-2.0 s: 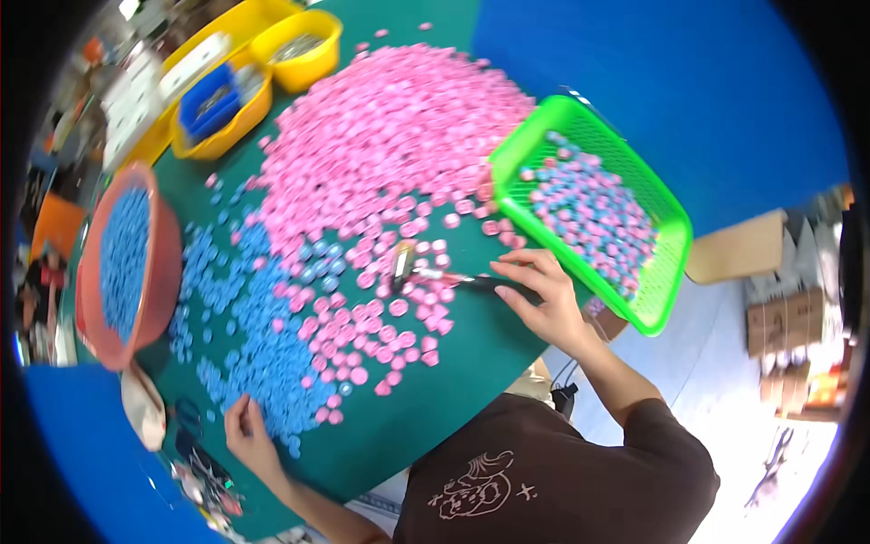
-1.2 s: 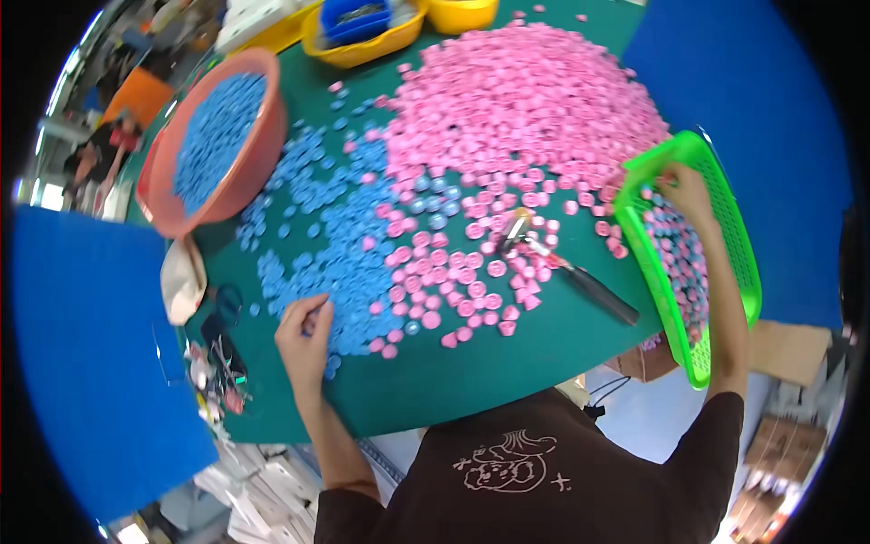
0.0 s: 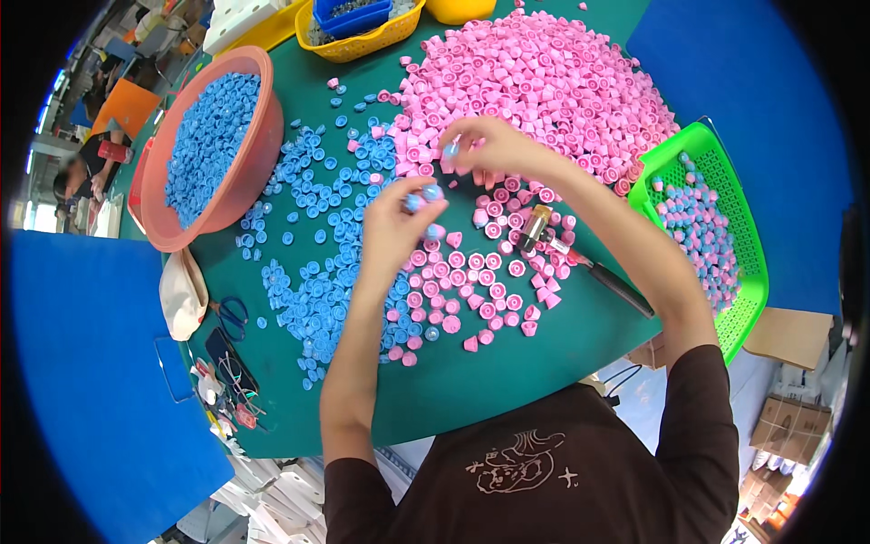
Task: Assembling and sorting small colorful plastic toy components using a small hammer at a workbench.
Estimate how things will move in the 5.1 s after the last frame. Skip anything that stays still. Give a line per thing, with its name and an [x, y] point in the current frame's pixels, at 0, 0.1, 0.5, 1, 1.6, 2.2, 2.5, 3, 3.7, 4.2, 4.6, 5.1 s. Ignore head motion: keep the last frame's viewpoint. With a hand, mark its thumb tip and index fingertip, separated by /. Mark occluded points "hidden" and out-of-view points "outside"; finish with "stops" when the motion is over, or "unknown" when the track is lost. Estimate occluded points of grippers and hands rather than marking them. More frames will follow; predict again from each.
handful of pink-and-blue toy pieces: [442, 177] [452, 165] [479, 217] [470, 234] [702, 232] hidden hidden hidden hidden hidden hidden hidden
left hand: [442, 210]/[433, 187] [424, 200]/[417, 182] [428, 181]/[428, 178] [451, 211]/[433, 188] [444, 216]/[438, 190] [435, 205]/[428, 196] [480, 153]/[471, 151] [365, 158]/[408, 159] [452, 218]/[435, 177] [213, 371]/[218, 358] [209, 378]/[218, 359] [225, 389]/[231, 363]
right hand: [455, 160]/[444, 153] [466, 132]/[459, 138] [474, 233]/[479, 215] [468, 248]/[469, 236] [692, 239]/[702, 217] [593, 306]/[592, 298] [611, 297]/[608, 290] [484, 214]/[480, 197] [471, 150]/[478, 137] [681, 159]/[682, 142] [719, 222]/[723, 212] [711, 182]/[713, 173]

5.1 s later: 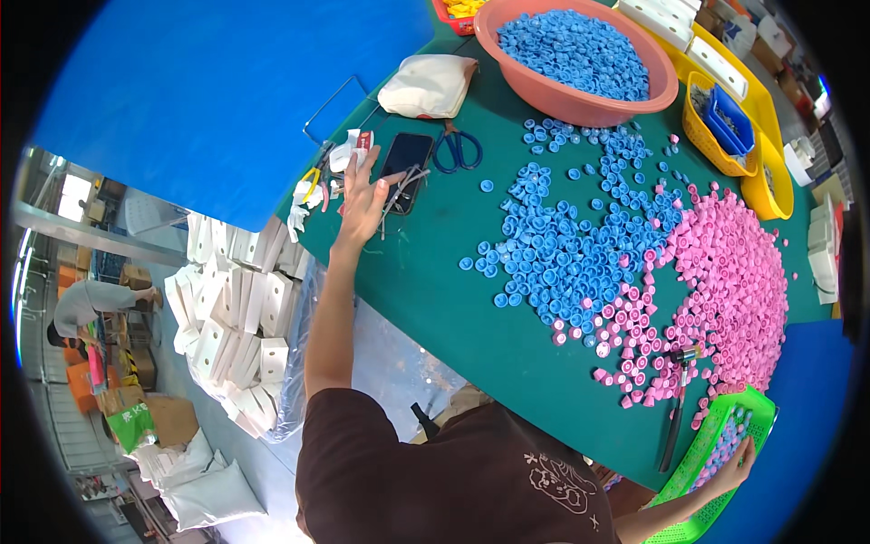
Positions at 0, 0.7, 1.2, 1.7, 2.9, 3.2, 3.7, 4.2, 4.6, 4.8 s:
white earbud case: hidden hidden hidden hidden [551, 298] [592, 324] [593, 362] [601, 351] [602, 352] [598, 345]
white earbud: hidden hidden hidden hidden [657, 316] [645, 369] [635, 372] [628, 367] [620, 361] [615, 351]
left hand: [385, 179]/[396, 171] [381, 172]/[389, 164] [386, 177]/[390, 168] [356, 162]/[346, 140] [559, 308]/[559, 264] [602, 350]/[607, 306] [595, 384]/[607, 299] [603, 377]/[603, 293] [604, 378]/[616, 303] [597, 368]/[608, 313]
right hand: [747, 441]/[750, 439] [744, 425]/[747, 420] [739, 421]/[744, 416] [729, 397]/[734, 385] [644, 331]/[645, 311] [637, 370]/[649, 360] [630, 376]/[640, 367] [619, 375]/[638, 362] [622, 362]/[631, 358] [624, 368]/[631, 364]

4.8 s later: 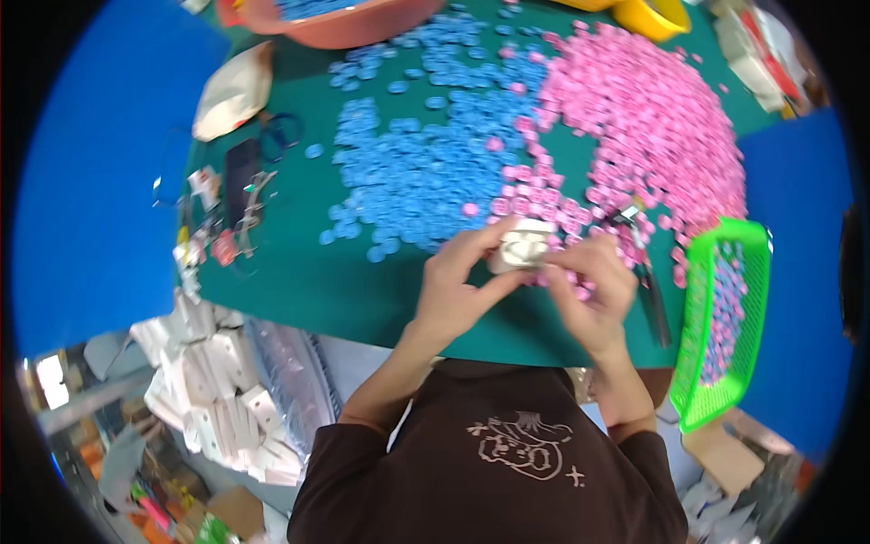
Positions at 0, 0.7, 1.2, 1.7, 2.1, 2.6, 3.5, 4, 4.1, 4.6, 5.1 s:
small black-handled hammer: [646, 267] [646, 267] [646, 267] [646, 267] [644, 268] [693, 284] [701, 286] [695, 269] [690, 266] [673, 278] [668, 282]
white earbud case: [523, 248] [226, 206] [246, 194] stops
left hand: [524, 277]/[502, 212] [213, 201]/[202, 196] [472, 349]/[447, 376] outside [498, 271]/[501, 260] [461, 202]/[463, 187] [445, 180]/[447, 162] [411, 188]/[414, 174] [420, 176]/[426, 161] [423, 181]/[429, 165] [428, 168]/[424, 148]
right hand: [550, 266]/[555, 259] [672, 289]/[672, 285] [720, 501]/[728, 496] outside [658, 316]/[667, 304] [674, 321]/[672, 298] [672, 318]/[664, 287] [667, 296]/[678, 272] [662, 298]/[673, 274] [651, 308]/[661, 284] [656, 312]/[660, 287]

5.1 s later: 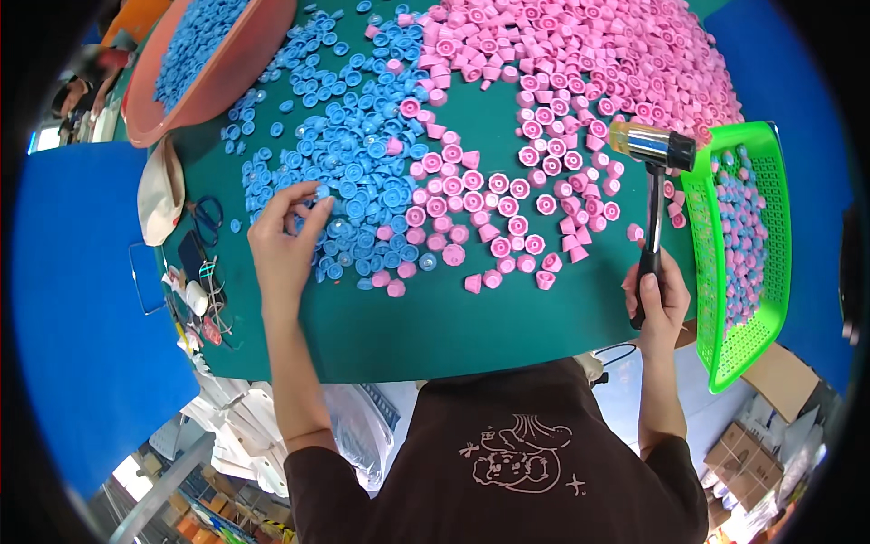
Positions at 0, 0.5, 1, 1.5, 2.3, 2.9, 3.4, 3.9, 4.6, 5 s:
small black-handled hammer: [652, 231] [580, 207] [544, 205] [539, 192] [554, 186] [564, 192] [559, 192] [539, 191] [572, 174] [553, 189]
small blue plastic cap: [313, 199] [436, 161] [439, 163] [453, 153] stops
left hand: [326, 205]/[313, 187] [436, 176]/[428, 153] [443, 176]/[435, 155] [412, 171]/[396, 148] [329, 166]/[327, 146] [464, 165]/[452, 138] [464, 164]/[454, 142] [458, 168]/[444, 137] [392, 115]/[392, 97] [402, 115]/[399, 98]
right hand: [644, 275]/[645, 236] [597, 263]/[600, 217] [573, 257]/[571, 213] [569, 250]/[557, 198] [578, 235]/[574, 190] [588, 244]/[584, 200] [588, 243]/[585, 200] [579, 246]/[571, 202] [591, 228]/[587, 185] [582, 235]/[579, 191]

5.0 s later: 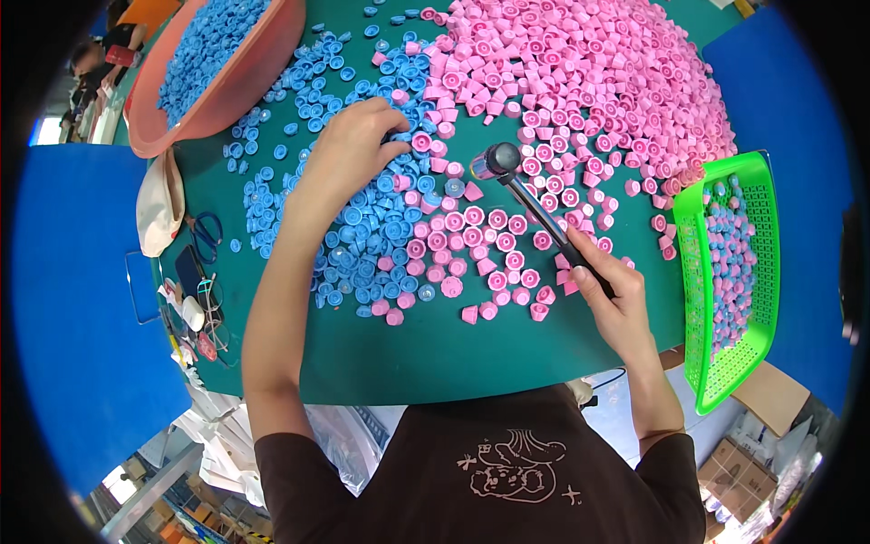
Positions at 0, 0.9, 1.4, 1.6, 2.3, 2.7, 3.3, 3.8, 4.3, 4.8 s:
small black-handled hammer: [546, 223] [550, 228] [555, 238] [558, 242] [548, 258] [532, 271] [487, 273] [541, 253] [540, 255] [532, 265]
small blue plastic cap: hidden [333, 188] [365, 237] [378, 257] [422, 320] [419, 243] stops
small blue plastic cap: hidden hidden hidden hidden hidden hidden hidden hidden [346, 274] [437, 239]
left hand: [401, 147]/[399, 128] [355, 189]/[359, 176] [369, 246]/[389, 244] [429, 335]/[426, 318] [426, 327]/[417, 309] [432, 254]/[416, 236] [322, 294]/[315, 286] [343, 291]/[330, 282] [359, 285]/[343, 265] [443, 254]/[432, 230]
right hand: [573, 269]/[572, 226] [575, 273]/[573, 231] [580, 284]/[577, 244] [581, 288]/[578, 250] [571, 304]/[571, 260] [559, 315]/[555, 277] [537, 311]/[516, 276] [562, 302]/[560, 262] [564, 302]/[560, 261] [562, 310]/[557, 272]

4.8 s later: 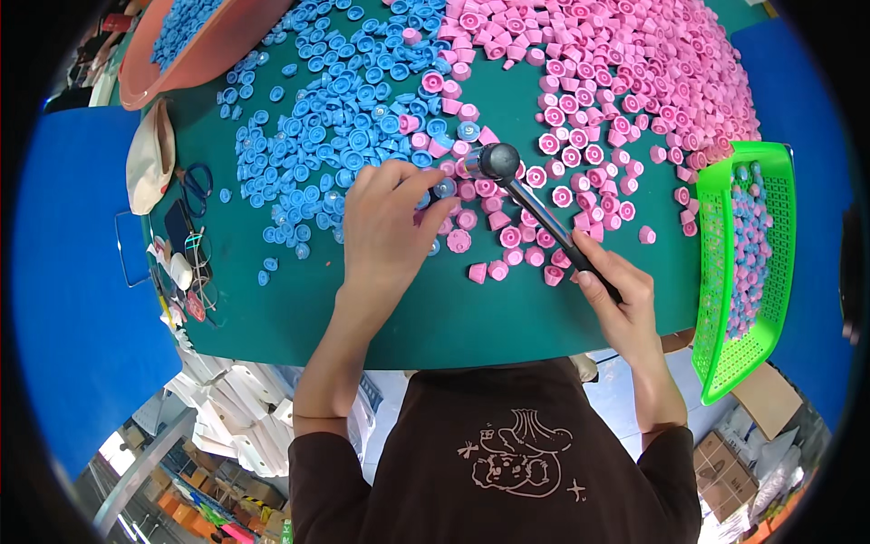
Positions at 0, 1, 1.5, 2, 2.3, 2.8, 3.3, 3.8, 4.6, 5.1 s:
small black-handled hammer: [548, 223] [580, 203] [584, 203] [578, 201] [569, 213] [540, 216] [591, 184] [594, 208] [564, 232] [611, 209]
small blue plastic cap: hidden hidden [344, 240] [422, 184] [466, 167] stops
small blue plastic cap: hidden hidden hidden hidden hidden hidden hidden [377, 98] [488, 184] [488, 184]
left hand: [451, 205]/[440, 177] [346, 246]/[340, 230] [346, 251]/[337, 231] [414, 204]/[407, 174] [466, 185]/[460, 157] [401, 179]/[387, 153] [372, 116]/[368, 105] [381, 117]/[368, 101] [460, 206]/[467, 176] [270, 210]/[264, 204]
right hand: [578, 276]/[575, 233] [597, 256]/[595, 211] [603, 256]/[605, 211] [597, 254]/[598, 209] [594, 265]/[594, 220] [583, 268]/[577, 223] [608, 248]/[611, 203] [609, 259]/[613, 214] [596, 291]/[596, 246] [620, 267]/[623, 223]

